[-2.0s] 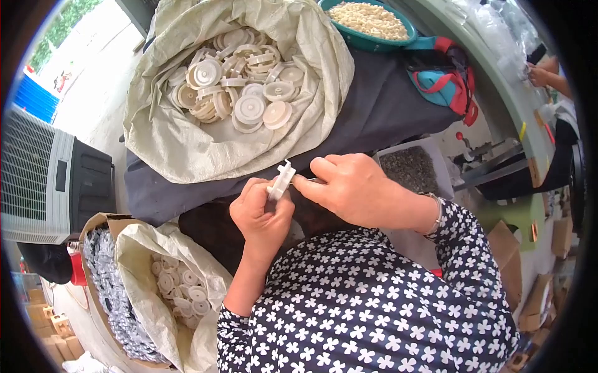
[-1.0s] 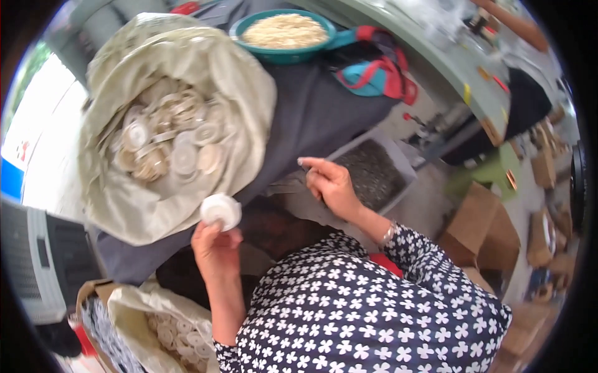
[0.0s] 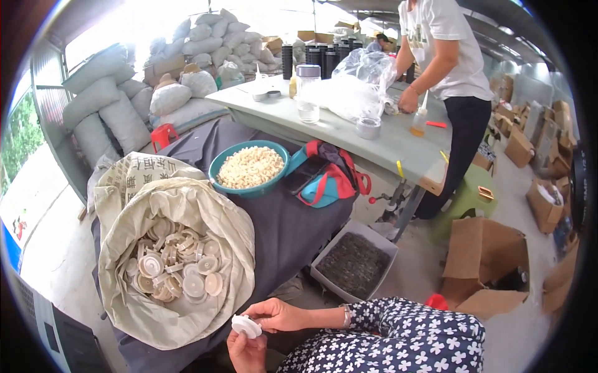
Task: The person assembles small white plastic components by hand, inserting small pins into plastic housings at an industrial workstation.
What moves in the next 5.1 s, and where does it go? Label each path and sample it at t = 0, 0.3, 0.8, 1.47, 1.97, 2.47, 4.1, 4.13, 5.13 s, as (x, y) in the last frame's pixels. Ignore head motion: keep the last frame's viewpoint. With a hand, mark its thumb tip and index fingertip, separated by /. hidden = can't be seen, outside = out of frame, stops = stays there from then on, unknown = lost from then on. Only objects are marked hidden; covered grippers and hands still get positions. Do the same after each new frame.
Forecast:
white round plastic housing: (247, 326) (252, 323) (235, 326) (271, 319) (258, 327) (250, 331) (261, 324) (261, 324) hidden
left hand: (240, 334)/(243, 322) (245, 328)/(248, 317) (230, 331)/(229, 320) (274, 326)/(272, 320) (257, 332)/(259, 322) (247, 336)/(249, 327) (256, 329)/(260, 321) (255, 329)/(259, 320) outside
right hand: (255, 326)/(238, 320) (258, 323)/(250, 320) (254, 318)/(253, 315) (278, 315)/(272, 313) (268, 295)/(267, 299) (248, 215)/(248, 214) (346, 261)/(347, 261) (343, 261)/(345, 262) (260, 226)/(256, 228)

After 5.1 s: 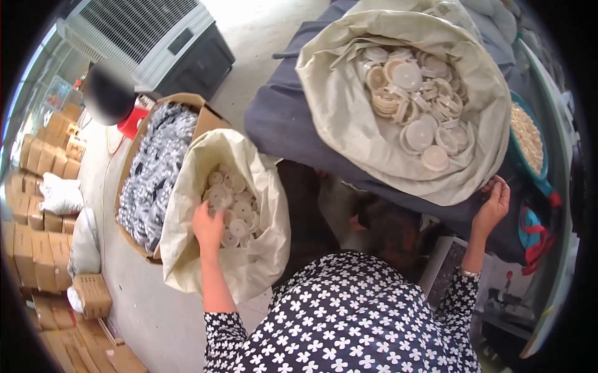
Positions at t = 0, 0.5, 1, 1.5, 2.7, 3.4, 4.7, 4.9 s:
cream round plastic housing: (435, 159) (435, 159) (428, 150) (421, 143) (401, 201) (398, 200) (396, 202) (392, 198)
left hand: (216, 209)/(213, 202) (355, 146)/(364, 128) (432, 173)/(435, 153) (411, 147)/(413, 139) (392, 211)/(398, 201) (391, 211)/(396, 199) (389, 212)/(393, 203) (386, 209)/(387, 206)
right hand: (497, 180)/(493, 175) (492, 186)/(490, 182) (489, 185)/(487, 181) (481, 181)/(481, 179) (419, 206)/(419, 183) (424, 238)/(418, 217) (426, 235)/(414, 218) (420, 237)/(409, 213)

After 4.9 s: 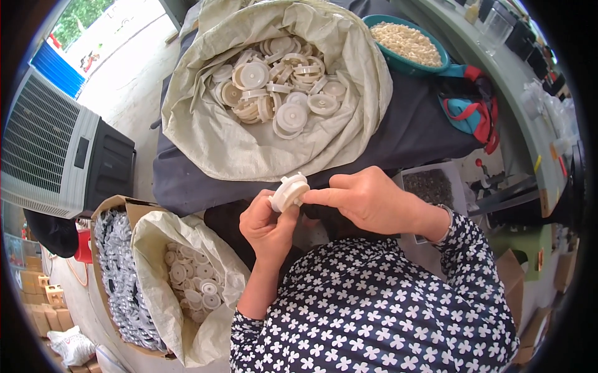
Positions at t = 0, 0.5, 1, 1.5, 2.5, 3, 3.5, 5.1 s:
cream round plastic housing: (289, 192) (290, 184) (293, 180) (311, 187) (297, 185) (298, 193) (310, 191) (344, 197)
left hand: (293, 203)/(292, 200) (289, 196)/(292, 184) (289, 191)/(292, 177) (304, 196)/(311, 182) (289, 188)/(288, 169) (274, 185)/(291, 193) (293, 179)/(305, 189) (341, 195)/(342, 177)
right hand: (340, 207)/(311, 196) (316, 205)/(300, 189) (420, 205)/(420, 193) (430, 201)/(427, 197) (339, 172)/(337, 167) (371, 134)/(369, 132) (365, 120)/(359, 108) (423, 199)/(425, 202)

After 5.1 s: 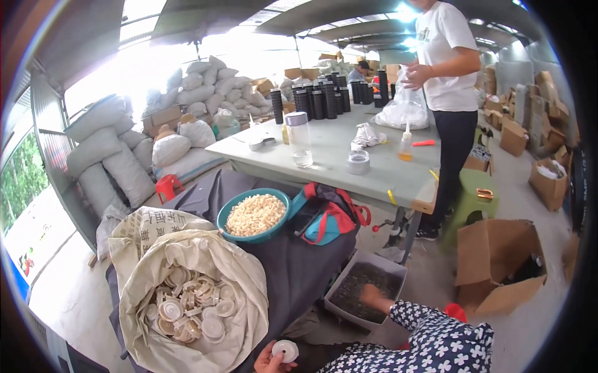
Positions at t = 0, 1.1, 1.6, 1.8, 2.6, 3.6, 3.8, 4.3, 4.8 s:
cream round plastic housing: (285, 352) (297, 350) (300, 349) (305, 350) outside hidden hidden hidden hidden
left hand: (281, 353)/(274, 341) (297, 354)/(297, 349) (300, 351)/(300, 351) (303, 354)/(303, 347) outside (224, 331)/(212, 324) (226, 334)/(215, 329) (216, 333)/(206, 324) (212, 336)/(204, 332)
right hand: (359, 294)/(362, 294) (269, 281)/(269, 279) (262, 291)/(262, 288) (275, 283)/(275, 283) (273, 271)/(270, 274) stops

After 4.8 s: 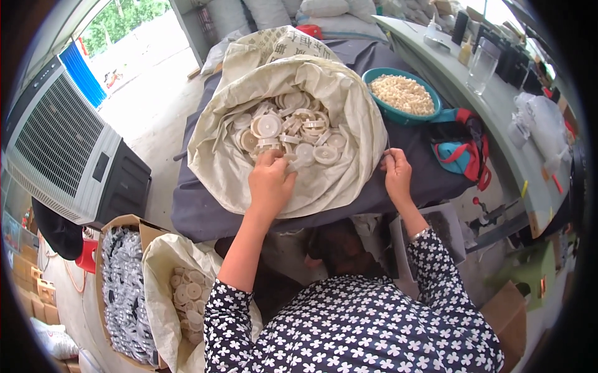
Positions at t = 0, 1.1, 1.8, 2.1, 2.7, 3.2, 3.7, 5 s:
white round plastic housing: hidden (311, 222) (307, 225) (300, 222) (309, 216) (316, 228) (337, 229) (315, 241)
left hand: (293, 174)/(287, 165) (310, 231)/(312, 218) (306, 233)/(307, 229) (299, 229)/(297, 229) (306, 224)/(310, 214) (311, 232)/(315, 220) (327, 231)/(341, 225) (299, 227)/(307, 239)
right hand: (389, 154)/(387, 153) (342, 234)/(320, 220) (343, 242)/(325, 232) (333, 243)/(317, 226) (336, 234)/(323, 218) (428, 256)/(429, 245) (382, 227)/(377, 217) (379, 174)/(378, 174)

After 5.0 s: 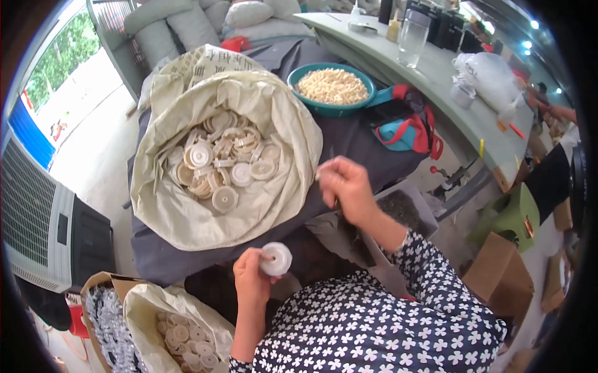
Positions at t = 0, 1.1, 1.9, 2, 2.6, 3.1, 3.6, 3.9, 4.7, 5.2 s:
white round plastic housing: (275, 258) (257, 277) (177, 336) hidden hidden hidden hidden hidden hidden hidden
off-white round plastic housing: (224, 199) (224, 199) (224, 199) (224, 199) (225, 198) (253, 235) (266, 244) (265, 250) (264, 254) (261, 254)
left hand: (255, 249)/(266, 258) (236, 265)/(251, 273) (175, 339)/(160, 334) (173, 319)/(161, 313) (220, 201)/(214, 192) (246, 228)/(251, 223) (252, 246)/(267, 240) (270, 259)/(269, 246) (270, 263)/(267, 250) (267, 261)/(267, 254)
right hand: (322, 177)/(320, 177) (252, 267)/(247, 263) (279, 231)/(272, 229) (303, 219)/(298, 217) (390, 229)/(392, 226) (306, 227)/(302, 210) (279, 242)/(280, 242) (281, 247)/(280, 243) (301, 265)/(280, 256) (299, 262)/(279, 256)

